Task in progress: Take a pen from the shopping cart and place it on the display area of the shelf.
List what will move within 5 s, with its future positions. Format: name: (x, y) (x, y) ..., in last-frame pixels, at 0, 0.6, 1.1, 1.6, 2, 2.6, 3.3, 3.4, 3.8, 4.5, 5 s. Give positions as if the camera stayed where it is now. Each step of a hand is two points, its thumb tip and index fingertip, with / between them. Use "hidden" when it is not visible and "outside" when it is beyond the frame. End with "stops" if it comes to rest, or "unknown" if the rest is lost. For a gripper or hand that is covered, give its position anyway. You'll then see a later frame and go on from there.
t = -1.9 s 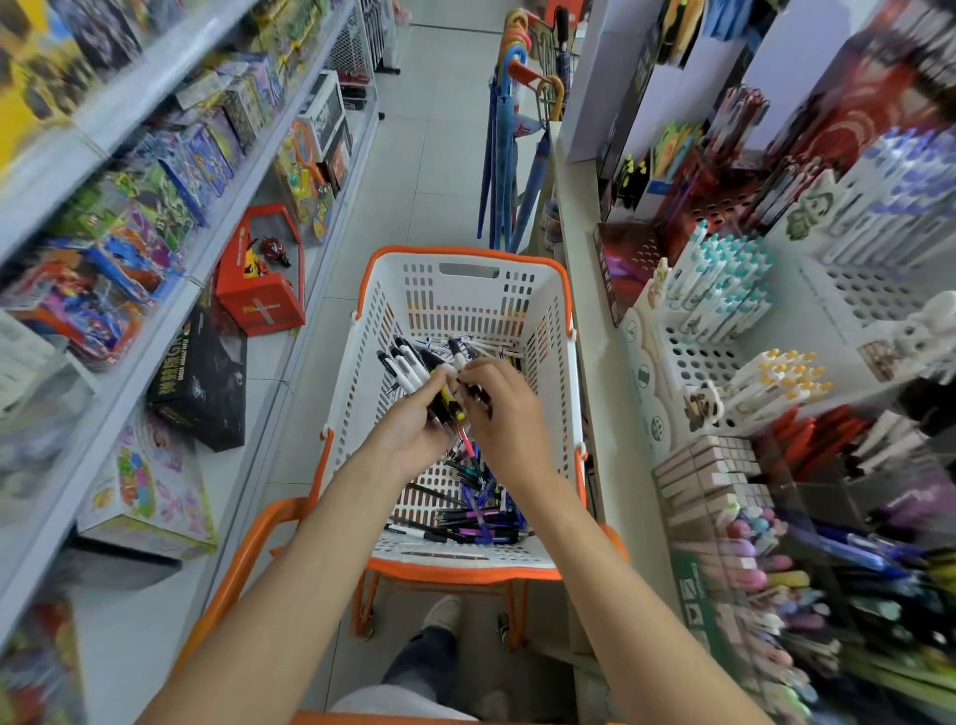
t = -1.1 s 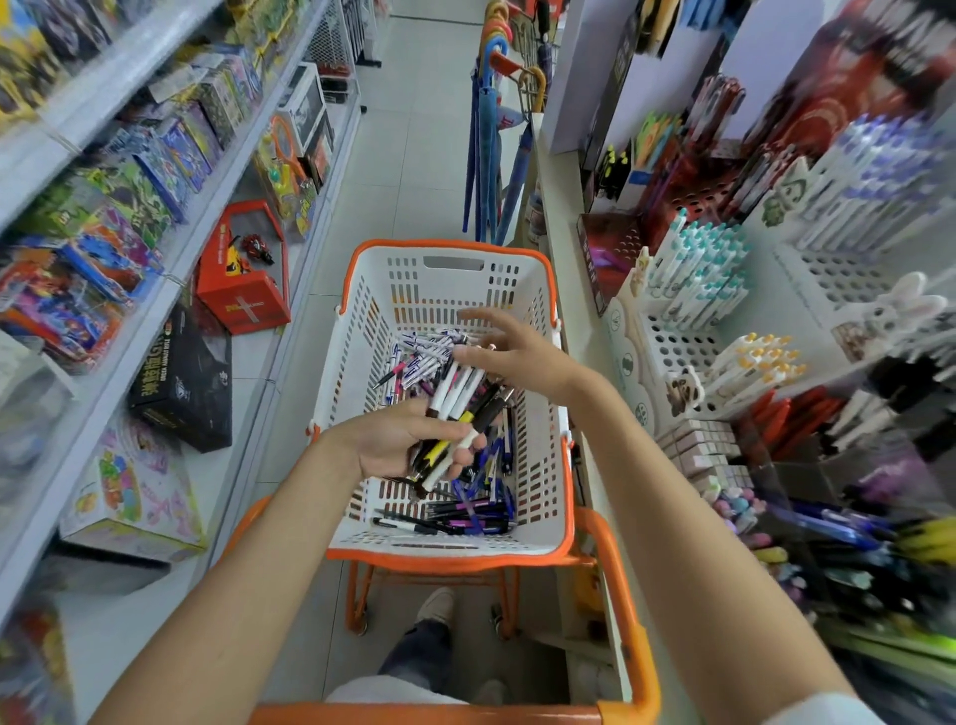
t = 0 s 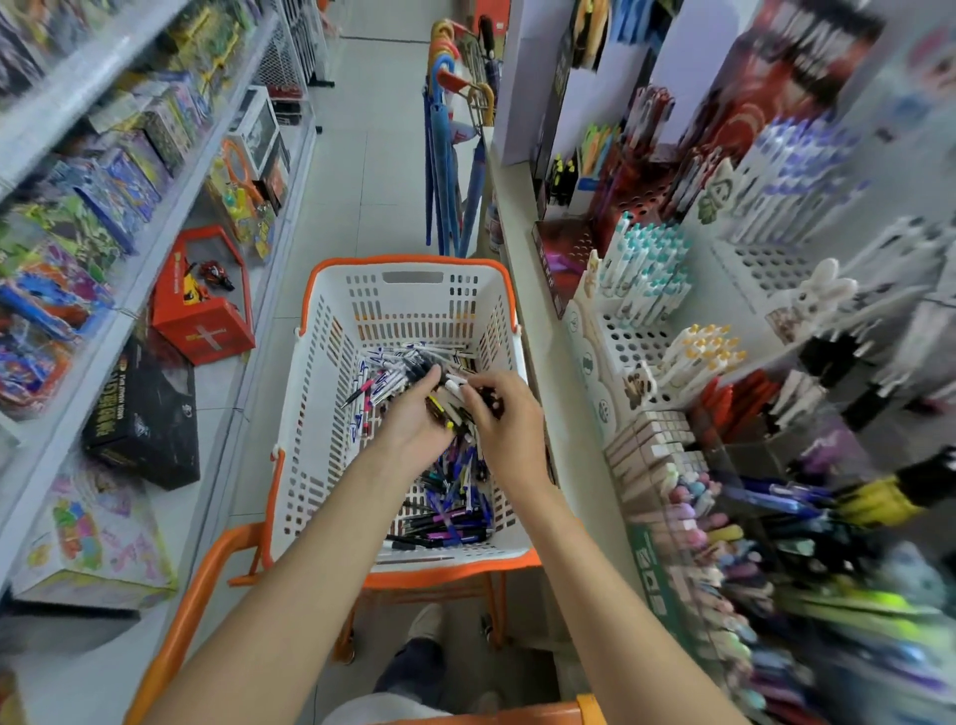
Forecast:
bunch of black and white pens: (447, 401) (563, 394) (813, 419) (861, 388) (724, 355) (735, 355) (754, 355) (729, 356) (718, 361) (790, 366) (746, 356)
white pen with black grip: hidden hidden (811, 455) outside (914, 342) hidden hidden hidden hidden hidden hidden
white pen with black grip: hidden hidden hidden hidden hidden (767, 356) (912, 338) (955, 333) (890, 391) hidden hidden
white pen with black grip: hidden hidden hidden hidden hidden hidden hidden hidden hidden (818, 381) (948, 352)
yellow pen with black grip: hidden hidden hidden hidden hidden (709, 343) (739, 346) (719, 348) (708, 349) (773, 353) (735, 350)
left hand: (442, 371)/(463, 381) (599, 391)/(612, 397) (841, 434)/(841, 457) (903, 405)/(899, 439) (742, 347)/(752, 370) (780, 355)/(764, 368) (801, 361)/(785, 368) (779, 357)/(749, 359) (735, 366)/(742, 379) (826, 372)/(832, 379) (772, 365)/(786, 368)
right hand: (465, 393)/(467, 389) (673, 386)/(622, 380) (915, 411)/(938, 376) outside outside (935, 306)/(925, 302) outside outside (918, 345)/(928, 338) outside/(955, 306) outside

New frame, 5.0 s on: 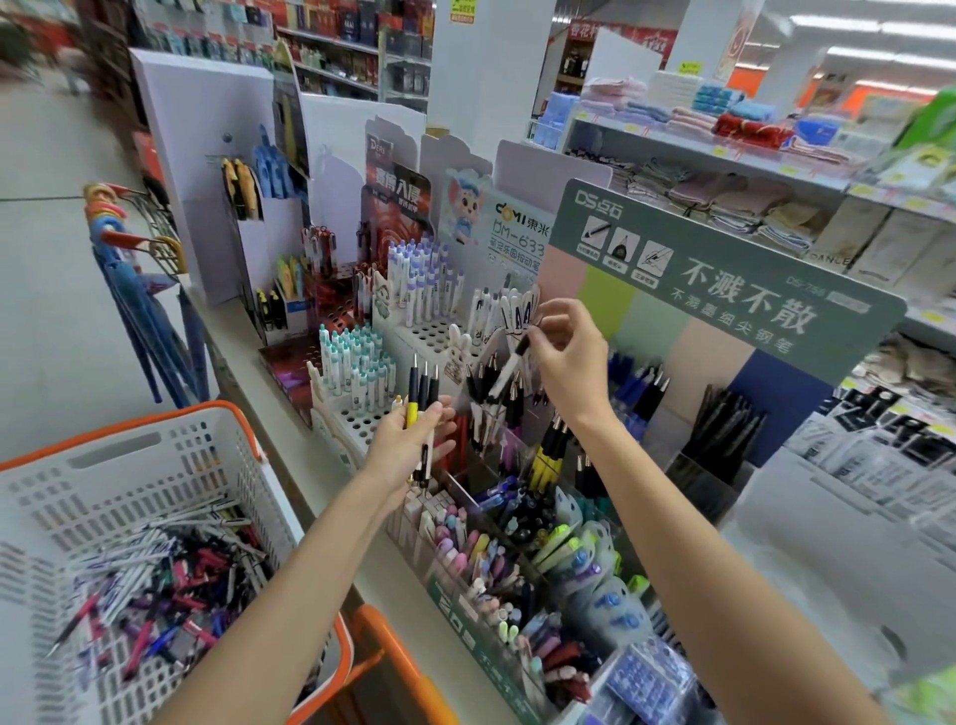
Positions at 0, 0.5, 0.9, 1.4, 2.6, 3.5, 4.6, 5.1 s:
bunch of black and white pens: (421, 410) (413, 421) (419, 431) (459, 413) (408, 423) (459, 414) hidden hidden
white pen with black grip: (511, 366) (513, 393) hidden hidden hidden hidden hidden hidden
white pen with black grip: hidden hidden (430, 435) (475, 404) (512, 392) hidden hidden hidden
yellow pen with black grip: (412, 408) (403, 421) (408, 429) (447, 417) (402, 426) (453, 416) (429, 426) (507, 429)
left hand: (437, 409)/(450, 407) (428, 421)/(447, 423) (439, 432)/(453, 426) (477, 421)/(490, 420) (423, 418)/(439, 410) (475, 411)/(488, 418) (432, 422)/(450, 419) (521, 433)/(520, 419)
right hand: (533, 330)/(541, 316) (514, 362)/(523, 361) (523, 360)/(518, 342) (504, 362)/(498, 356) (513, 366)/(511, 364) (479, 374)/(486, 362) (524, 360)/(519, 346) (520, 391)/(520, 376)

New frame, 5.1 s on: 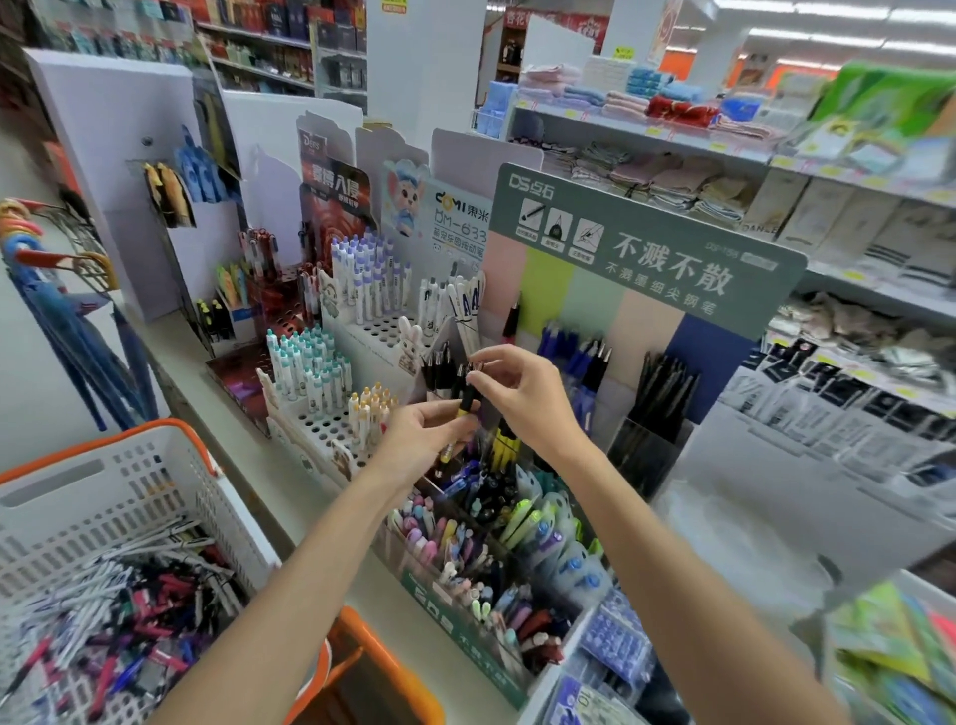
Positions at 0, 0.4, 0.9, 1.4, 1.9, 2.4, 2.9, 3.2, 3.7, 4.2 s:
yellow pen with black grip: (462, 414) (525, 393) (507, 436) hidden hidden hidden hidden hidden hidden hidden
bunch of assorted colored pens: hidden hidden hidden hidden hidden hidden hidden outside outside (221, 690)
left hand: (475, 416)/(474, 403) (421, 412)/(426, 400) (404, 442)/(412, 428) (297, 521)/(314, 505) outside outside outside outside outside outside/(212, 701)
right hand: (470, 375)/(470, 360) (542, 355)/(555, 349) (516, 401)/(519, 401) (377, 475)/(366, 461) (249, 641)/(247, 647) (263, 653)/(265, 665) (258, 641)/(263, 662) (259, 645)/(262, 666) (256, 650)/(258, 667) (259, 646)/(250, 649)

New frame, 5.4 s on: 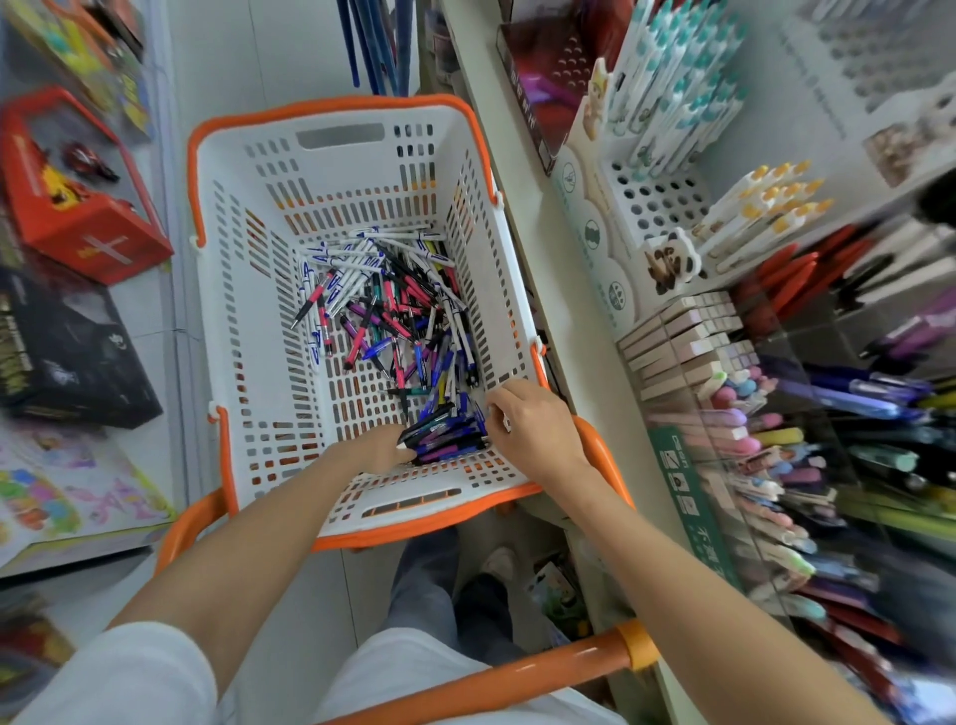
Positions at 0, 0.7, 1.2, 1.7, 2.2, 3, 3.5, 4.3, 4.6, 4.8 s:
bunch of assorted colored pens: (426, 429) (381, 387) (403, 368) (415, 365) (365, 280) (398, 339) (397, 339) (375, 346) (317, 340) (301, 328)
left hand: (419, 457)/(415, 458) (388, 404)/(375, 424) (435, 372)/(443, 392) (465, 381)/(450, 384) (418, 302)/(414, 303) (435, 358)/(454, 334) (436, 366)/(449, 339) (416, 376)/(429, 343) (379, 347)/(398, 331) (362, 317)/(379, 300)
right hand: (497, 410)/(493, 417) (491, 402)/(482, 405) (430, 277)/(416, 262) (391, 263)/(389, 271) (473, 316)/(413, 326) (422, 318)/(419, 319) (428, 325)/(436, 299) (413, 310)/(406, 282) (447, 274)/(454, 265) (486, 200)/(500, 193)

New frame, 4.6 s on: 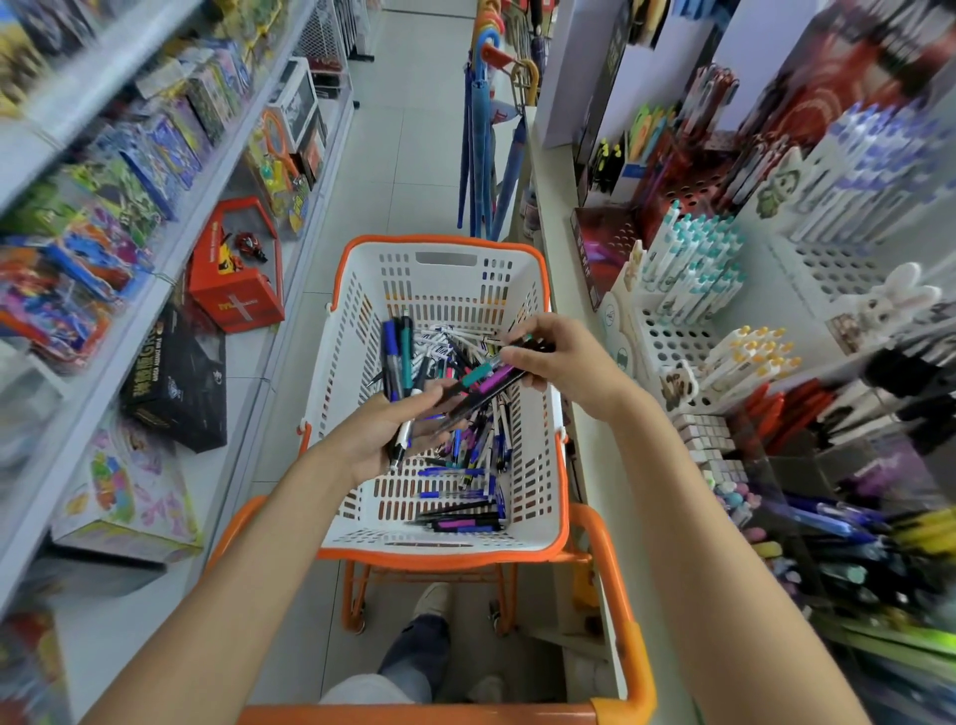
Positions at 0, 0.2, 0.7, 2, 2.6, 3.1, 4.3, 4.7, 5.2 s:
bunch of assorted colored pens: (403, 381) (394, 372) (411, 366) (439, 396) (414, 381) (453, 415) (569, 361) (807, 421) outside
left hand: (445, 394)/(459, 389) (439, 372)/(450, 367) (446, 350)/(455, 350) (463, 402)/(466, 396) (444, 365)/(454, 369) (472, 435)/(494, 423) (608, 385)/(613, 377) (851, 461)/(850, 452) outside
right hand: (503, 354)/(509, 350) (539, 311)/(549, 308) (459, 384)/(457, 380) (513, 308)/(512, 311) (458, 363)/(450, 362) (472, 341)/(465, 337) (663, 368)/(643, 354) (939, 467)/(901, 430) outside

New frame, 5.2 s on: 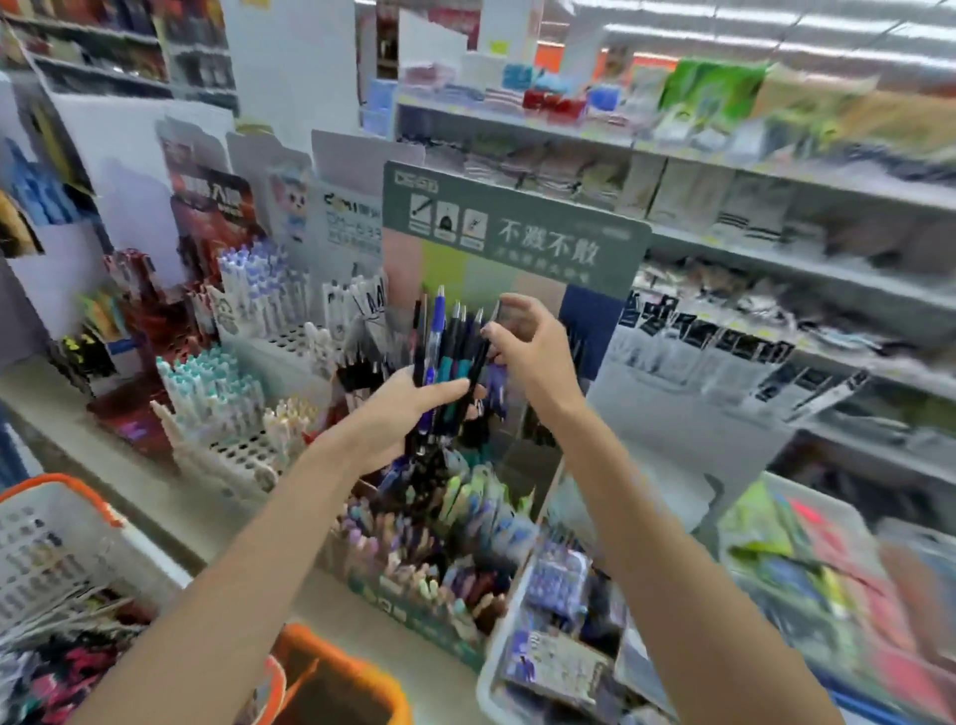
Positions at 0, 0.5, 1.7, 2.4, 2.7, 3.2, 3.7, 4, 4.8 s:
bunch of assorted colored pens: (447, 363) (464, 351) (470, 380) (411, 410) (416, 414) (435, 411) (330, 392) (315, 404) (361, 395)
black pen: (480, 360) (606, 343) hidden hidden hidden hidden hidden hidden hidden
teal pen with black grip: hidden (485, 348) (499, 387) (495, 434) hidden hidden hidden hidden hidden
purple pen with black grip: hidden hidden hidden (431, 414) (436, 417) (457, 422) (436, 345) (404, 385) hidden
left hand: (466, 383)/(478, 380) (488, 363)/(495, 360) (495, 399)/(490, 392) (434, 412)/(444, 407) (437, 416)/(448, 414) (457, 418)/(469, 416) (360, 397)/(372, 394) (337, 399)/(352, 400) (383, 396)/(397, 396)
right hand: (488, 326)/(498, 303) (629, 315)/(650, 290) (503, 360)/(513, 330) (490, 409)/(505, 393) (489, 414)/(492, 411) (474, 381)/(481, 350) (445, 322)/(454, 293) (403, 355)/(404, 335) (416, 343)/(410, 330)

